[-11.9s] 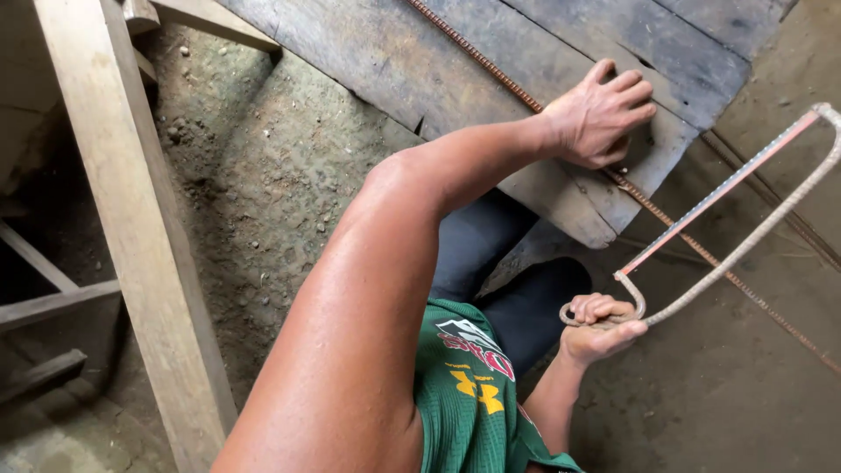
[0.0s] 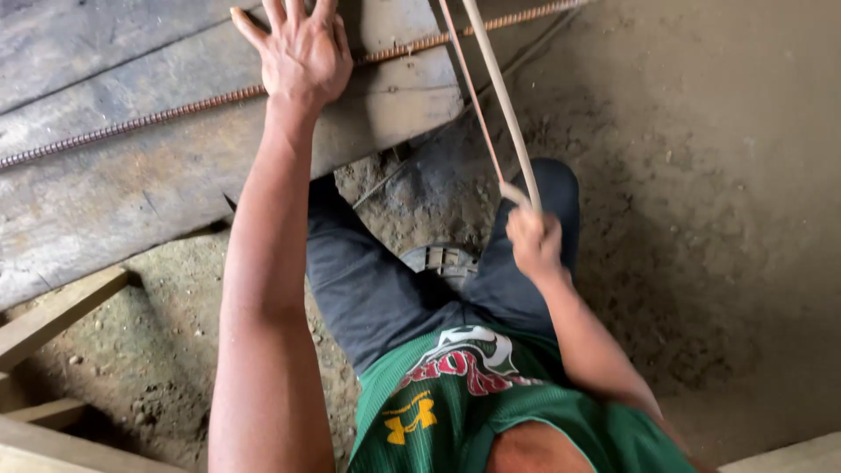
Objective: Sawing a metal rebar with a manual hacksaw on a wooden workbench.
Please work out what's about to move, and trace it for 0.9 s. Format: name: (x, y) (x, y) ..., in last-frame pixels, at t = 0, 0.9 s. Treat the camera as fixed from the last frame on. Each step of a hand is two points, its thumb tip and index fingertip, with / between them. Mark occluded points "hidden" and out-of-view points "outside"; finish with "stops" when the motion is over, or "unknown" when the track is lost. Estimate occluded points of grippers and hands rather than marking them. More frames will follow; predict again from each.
hacksaw with bent rebar frame: (493, 99) (453, 12)
left hand: (332, 18)/outside (407, 56)/outside
right hand: (525, 210)/(535, 222) (482, 110)/(485, 127)

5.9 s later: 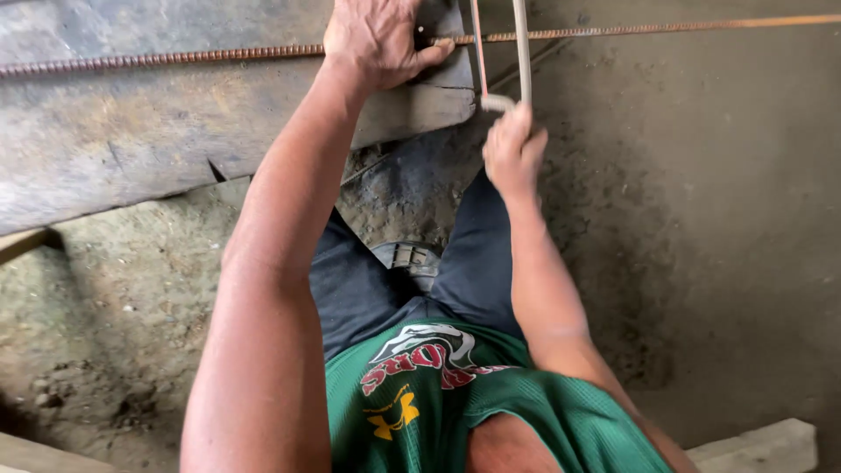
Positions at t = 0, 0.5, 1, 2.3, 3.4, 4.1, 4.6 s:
hacksaw with bent rebar frame: (506, 46) (498, 129) (490, 119) (486, 117) (486, 119) (495, 124) (487, 117)
right hand: (532, 138)/(516, 122) (516, 239)/(508, 242) (505, 237)/(497, 221) (506, 240)/(506, 259) (524, 241)/(492, 244) (522, 250)/(509, 272) (510, 244)/(504, 263)

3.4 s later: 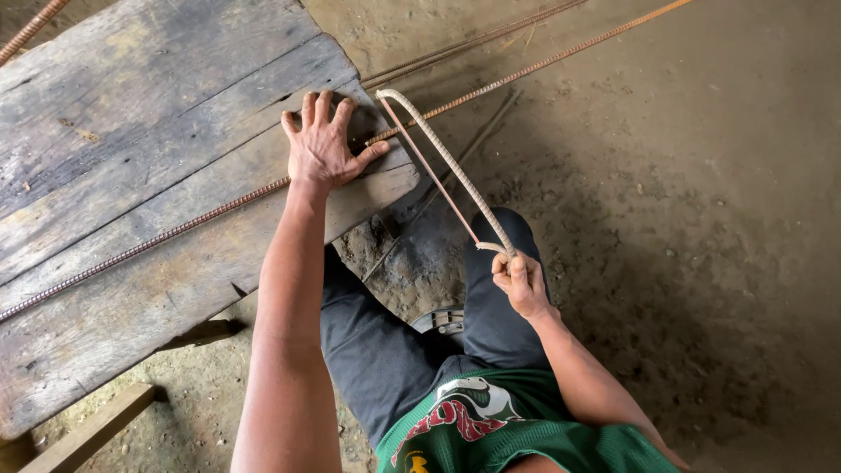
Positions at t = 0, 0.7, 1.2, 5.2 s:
hacksaw with bent rebar frame: (443, 173) (441, 174) (439, 172) (409, 105)
left hand: (390, 147)/(353, 107) (387, 146)/(351, 107) (387, 146)/(347, 108) (325, 112)/(313, 105)
right hand: (516, 261)/(495, 275) (505, 266)/(510, 293) (499, 266)/(507, 287) (477, 202)/(471, 204)

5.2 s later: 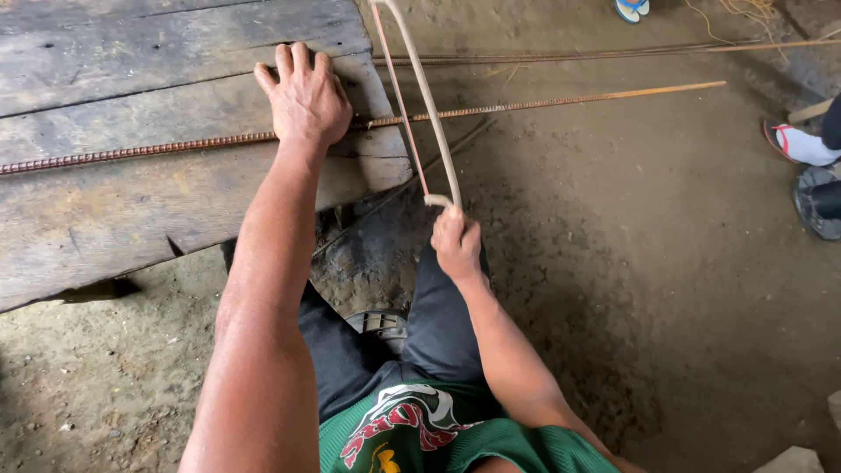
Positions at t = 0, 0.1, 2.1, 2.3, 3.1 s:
hacksaw with bent rebar frame: (420, 105) (429, 141) (439, 170) stops
right hand: (462, 219)/(454, 220) (470, 250)/(460, 259) (480, 277)/(475, 300) (478, 277)/(468, 304) (472, 278)/(472, 302)

